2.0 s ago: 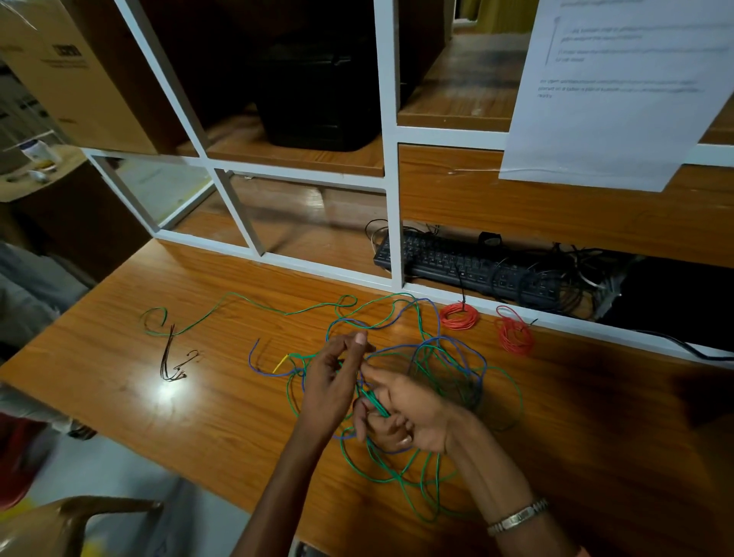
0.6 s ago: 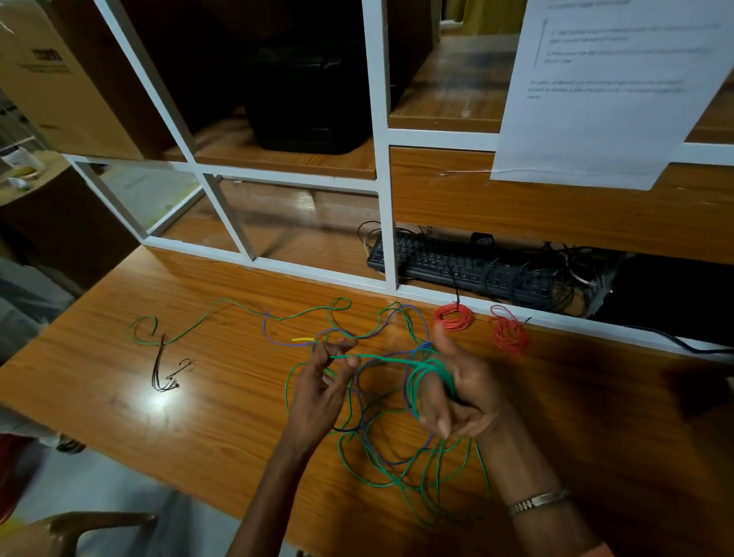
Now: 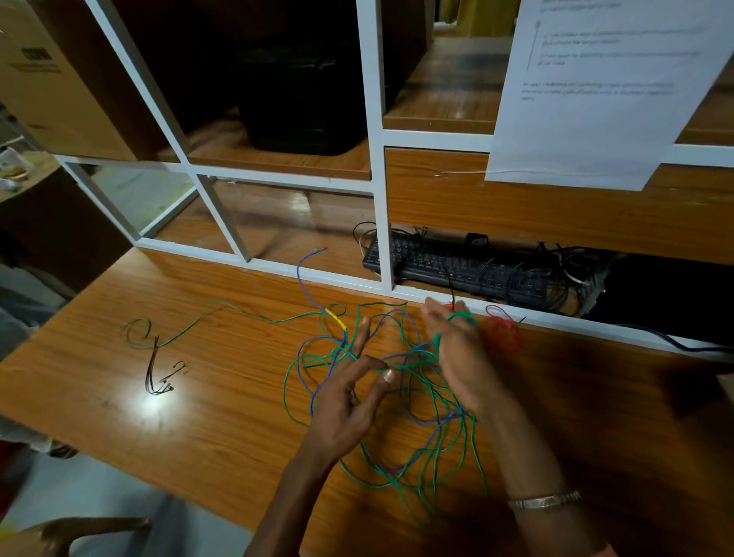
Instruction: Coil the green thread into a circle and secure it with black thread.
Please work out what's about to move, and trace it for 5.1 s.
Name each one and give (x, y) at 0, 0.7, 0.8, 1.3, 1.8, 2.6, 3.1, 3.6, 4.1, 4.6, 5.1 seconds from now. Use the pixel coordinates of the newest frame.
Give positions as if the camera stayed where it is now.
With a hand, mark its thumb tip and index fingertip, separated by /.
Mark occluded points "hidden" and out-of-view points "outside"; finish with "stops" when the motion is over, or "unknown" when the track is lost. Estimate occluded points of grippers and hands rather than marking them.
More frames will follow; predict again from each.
green thread: (430, 356) (425, 358) (434, 354) (435, 354) (426, 360) (417, 366) (420, 362) (420, 364) (419, 367) (406, 394) (436, 316)
blue thread: (367, 377) (366, 367) (364, 361) (359, 380) (360, 370) (352, 377) (350, 376) (350, 412) stops
left hand: (390, 374)/(391, 376) (304, 355)/(315, 363) (264, 356)/(279, 365) (219, 365)/(237, 369) (325, 354)/(300, 341) (366, 380)/(363, 366) (370, 371)/(382, 356) (367, 366)/(369, 361) (380, 369)/(388, 367) (335, 341)/(348, 355) (376, 362)/(361, 393)
right hand: (424, 304)/(418, 298) (419, 333)/(401, 352) (437, 329)/(416, 344) (457, 337)/(438, 338) (419, 338)/(400, 358) (419, 343)/(403, 367) (426, 347)/(411, 363) (425, 353)/(416, 372) (397, 370)/(393, 400) (382, 364)/(376, 439) (431, 277)/(423, 277)

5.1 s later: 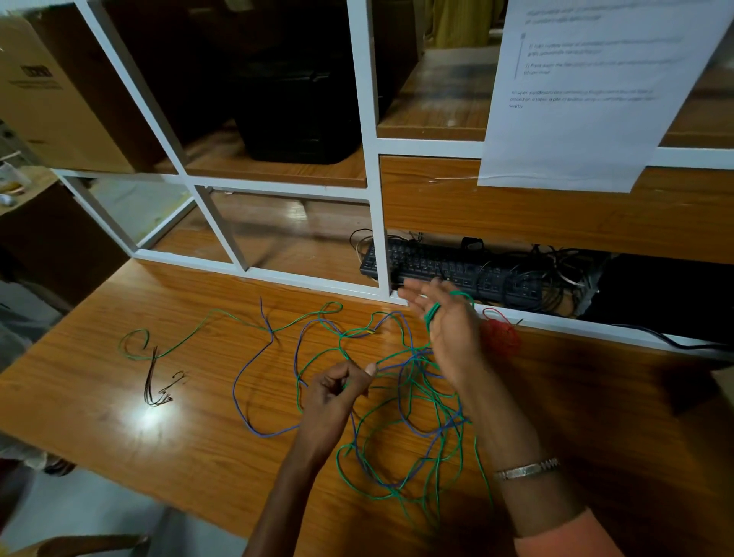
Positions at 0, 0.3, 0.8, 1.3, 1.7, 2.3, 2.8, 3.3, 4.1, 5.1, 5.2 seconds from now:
green thread: (434, 319) (383, 381) (406, 344) (420, 379) (423, 342) (420, 384) (478, 307) (415, 371) (432, 343) (429, 363) (428, 364)
left hand: (376, 365)/(362, 398) (357, 339)/(357, 356) (373, 353)/(363, 390) (384, 337)/(371, 357) (372, 334)/(367, 374) (398, 342)/(395, 350) (388, 327)/(381, 357) (401, 322)/(398, 337) (414, 319)/(417, 322) (392, 327)/(410, 346) (396, 324)/(408, 351)
right hand: (428, 281)/(420, 281) (367, 327)/(344, 390) (434, 296)/(413, 316) (403, 328)/(387, 383) (440, 291)/(405, 344) (398, 321)/(389, 396) (517, 264)/(444, 262) (403, 309)/(382, 389) (410, 304)/(407, 338) (403, 337)/(400, 370) (401, 338)/(397, 371)

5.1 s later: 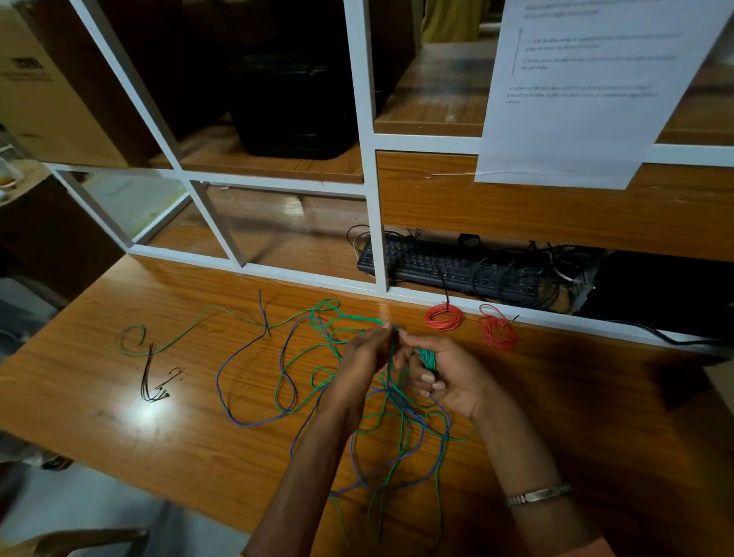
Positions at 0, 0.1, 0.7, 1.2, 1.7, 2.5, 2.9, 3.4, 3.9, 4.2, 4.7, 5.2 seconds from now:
green thread: (425, 359) (424, 361) (533, 300) (409, 395) (434, 322) (424, 353) (471, 311) (399, 384) (458, 312) (429, 372) (465, 307) (433, 364)
left hand: (389, 323)/(406, 342) (393, 320)/(405, 347) (346, 340)/(349, 364) (340, 288)/(342, 317) (384, 342)/(377, 357) (382, 318)/(359, 352) (405, 347)/(364, 384) (376, 306)/(350, 333) (411, 342)/(402, 378) (406, 332)/(395, 359) (399, 324)/(377, 359) (407, 311)/(398, 341)
right hand: (400, 333)/(397, 366) (398, 335)/(393, 367) (570, 275)/(537, 258) (388, 341)/(387, 408) (481, 278)/(412, 305) (432, 298)/(390, 395) (512, 274)/(458, 279) (395, 316)/(359, 413) (461, 269)/(438, 274) (411, 313)/(399, 390) (518, 259)/(422, 266) (416, 301)/(404, 392)

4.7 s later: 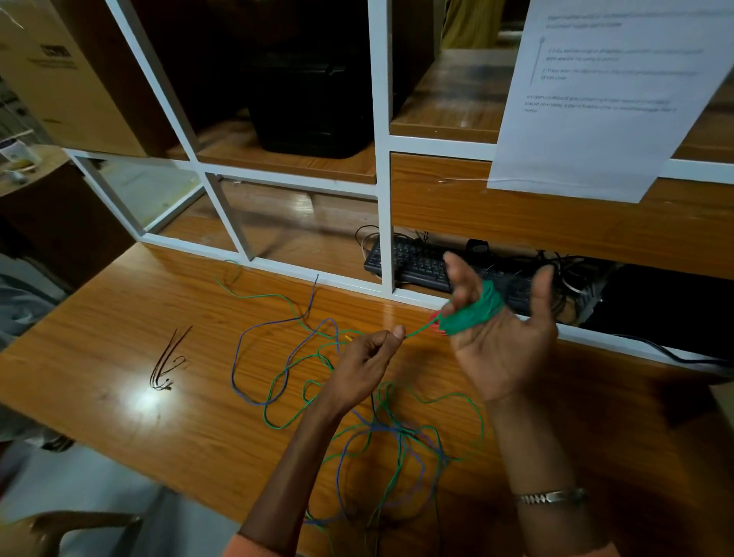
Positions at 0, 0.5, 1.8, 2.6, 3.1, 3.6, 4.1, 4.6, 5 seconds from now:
green thread: (471, 311) (436, 366) (465, 340) (510, 309) (419, 368) (471, 317) (426, 364) (476, 339) (464, 330)
left hand: (404, 325)/(380, 358) (413, 312)/(402, 342) (360, 324)/(346, 305) (399, 347)/(401, 375) (412, 329)/(404, 335) (398, 345)/(397, 367) (418, 359)/(410, 347) (383, 334)/(382, 340) (415, 350)/(411, 358)
right hand: (526, 266)/(431, 268) (422, 303)/(405, 392) (459, 302)/(450, 338) (554, 288)/(504, 275) (415, 305)/(379, 378) (526, 282)/(459, 286) (425, 306)/(388, 372) (506, 281)/(448, 346) (472, 280)/(448, 296)

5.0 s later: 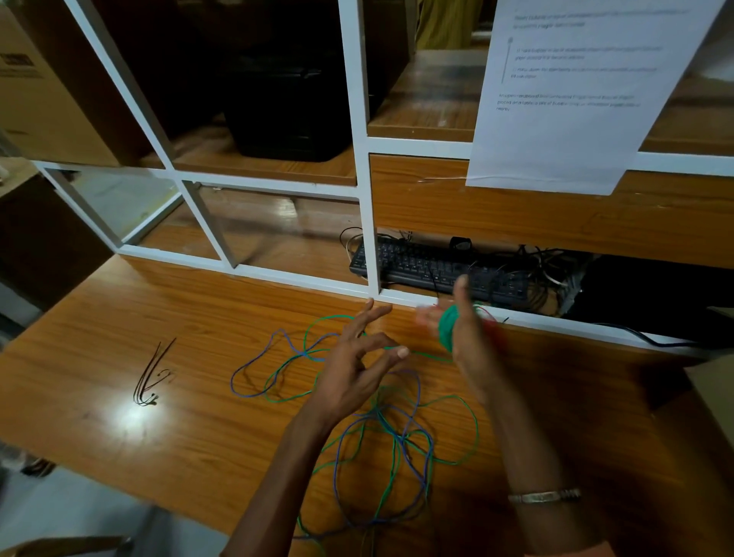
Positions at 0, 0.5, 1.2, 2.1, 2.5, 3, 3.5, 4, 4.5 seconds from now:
green thread: (450, 327) (455, 346) (453, 332) (430, 336) (416, 336) (400, 378) (404, 383) (393, 363) (370, 362)
left hand: (402, 349)/(399, 358) (366, 326)/(364, 342) (380, 325)/(381, 349) (405, 360)/(406, 371) (405, 368)/(401, 356) (413, 411)/(402, 313) (423, 413)/(416, 352) (416, 381)/(397, 339) (364, 348)/(380, 346)
right hand: (455, 278)/(433, 294) (482, 279)/(421, 373) (458, 283)/(437, 294) (436, 301)/(403, 294) (420, 305)/(386, 306) (399, 319)/(361, 373) (396, 320)/(378, 379) (411, 308)/(394, 350) (348, 383)/(352, 327)

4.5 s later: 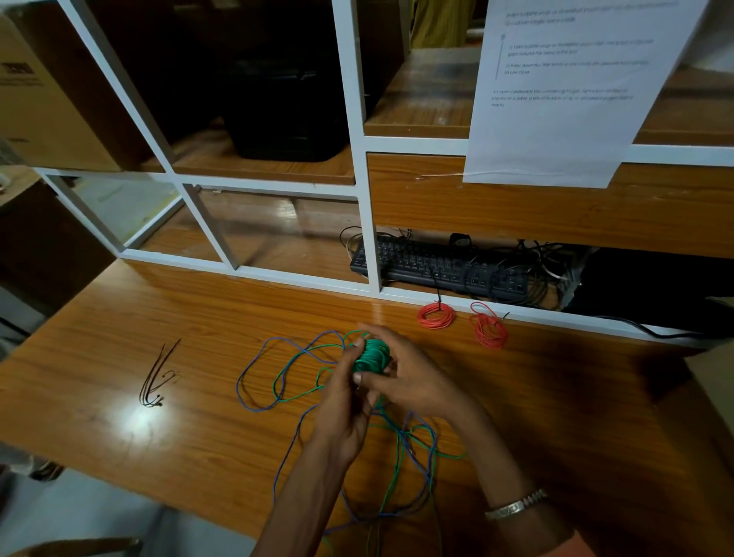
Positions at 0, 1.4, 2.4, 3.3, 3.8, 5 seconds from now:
green thread: (372, 358) (388, 382) (388, 373) (393, 378) (369, 378) (105, 419)
black thread pieces: (157, 376) (157, 376) (157, 376) (157, 376) (157, 376) (103, 370)
left hand: (366, 344)/(381, 342) (378, 364)/(382, 359) (363, 357)/(366, 350) (376, 369)/(382, 354) (355, 376)/(359, 361) (92, 415)/(92, 405)
right hand: (351, 379)/(353, 324) (385, 376)/(385, 362) (397, 362)/(395, 351) (395, 371)/(393, 360) (373, 371)/(370, 356) (153, 373)/(164, 369)

